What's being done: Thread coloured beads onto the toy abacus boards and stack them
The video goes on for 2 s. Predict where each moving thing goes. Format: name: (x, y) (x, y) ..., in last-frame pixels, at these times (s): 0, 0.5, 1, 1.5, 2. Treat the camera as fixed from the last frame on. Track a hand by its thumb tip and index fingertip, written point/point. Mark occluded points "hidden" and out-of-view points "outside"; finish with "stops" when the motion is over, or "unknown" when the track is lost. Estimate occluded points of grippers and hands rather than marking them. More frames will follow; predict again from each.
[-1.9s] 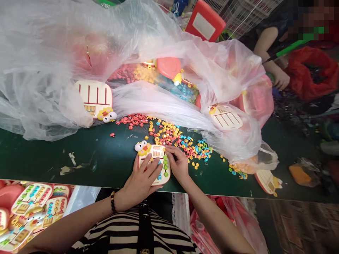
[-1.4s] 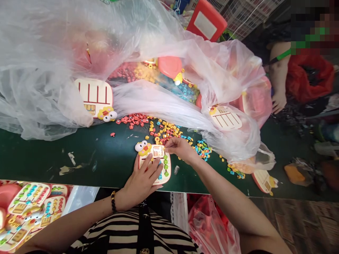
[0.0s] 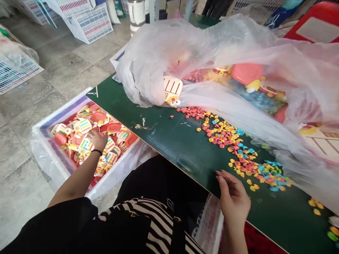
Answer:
left hand: (108, 132)/(98, 128) (145, 164)/(143, 161) (152, 166)/(154, 162) (160, 172)/(163, 170) (159, 175)/(162, 172)
right hand: (219, 175)/(220, 171) (220, 178)/(218, 174) (219, 182)/(214, 178) (194, 213)/(188, 207) (182, 226)/(177, 219)

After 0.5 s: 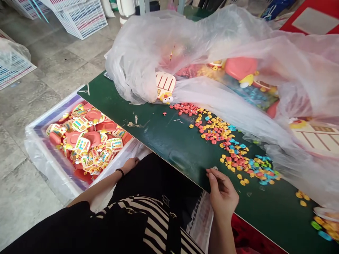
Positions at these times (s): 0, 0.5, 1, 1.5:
left hand: (140, 162)/(139, 158) (148, 163)/(150, 159) (155, 169)/(158, 166) (154, 172)/(156, 169)
right hand: (210, 173)/(209, 169) (210, 177)/(205, 173) (186, 207)/(181, 202) (175, 220)/(171, 213)

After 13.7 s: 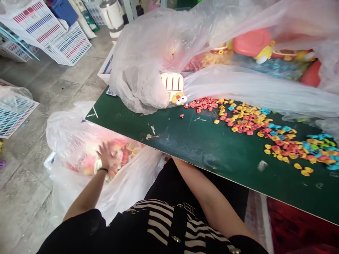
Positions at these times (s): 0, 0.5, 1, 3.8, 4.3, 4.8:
large translucent bag of toy boards: (225, 60) (225, 60) (225, 60) (240, 52) (243, 62) (243, 64)

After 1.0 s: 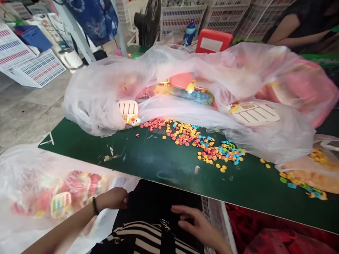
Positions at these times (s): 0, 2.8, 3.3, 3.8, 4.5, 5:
large translucent bag of toy boards: (183, 92) (164, 87) (166, 93) (168, 94) (170, 95) (166, 91)
right hand: (173, 212)/(166, 201) (234, 45)/(238, 21) (242, 149)/(232, 138) unknown

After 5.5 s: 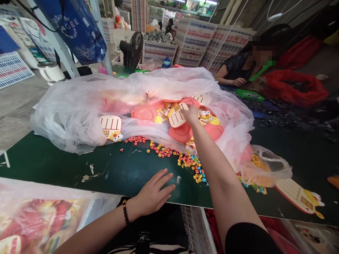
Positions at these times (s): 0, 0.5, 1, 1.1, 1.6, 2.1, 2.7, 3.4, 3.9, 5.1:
duck abacus board with empty slots: (177, 115) (163, 189) (148, 194) (153, 188) (157, 186) (158, 183) (158, 185) (158, 185) (153, 176) (153, 177)
large translucent bag of toy boards: (148, 111) (148, 111) (148, 111) (148, 111) (148, 111) (149, 108) (156, 108) (149, 107) stops
left hand: (167, 194)/(174, 186) (159, 204)/(171, 199) (144, 215)/(154, 202) (150, 211)/(160, 196) (151, 208)/(162, 196) (150, 203)/(156, 188) (141, 149)/(128, 138) (158, 168)/(158, 154) (162, 197)/(163, 182) (158, 194)/(155, 169)
right hand: (182, 109)/(187, 105) (174, 183)/(174, 169) (192, 180)/(192, 173) (190, 173)/(190, 168) (196, 150)/(205, 137) (198, 138)/(202, 127) (165, 121)/(162, 120) (169, 156)/(165, 154) (167, 160)/(164, 159) (161, 184)/(158, 169)

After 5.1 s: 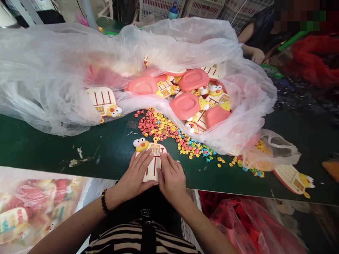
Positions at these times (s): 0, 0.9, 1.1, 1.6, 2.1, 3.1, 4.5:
left hand: (156, 179)/(154, 155) (154, 184)/(148, 154) (155, 186)/(150, 156) (151, 183)/(147, 165) (151, 182)/(147, 160) (152, 182)/(151, 167) (151, 183)/(146, 161)
right hand: (160, 169)/(157, 154) (169, 142)/(163, 140) (176, 141)/(169, 135) (155, 165)/(155, 149) (157, 152)/(148, 144) (167, 145)/(163, 144) (167, 130)/(165, 131)

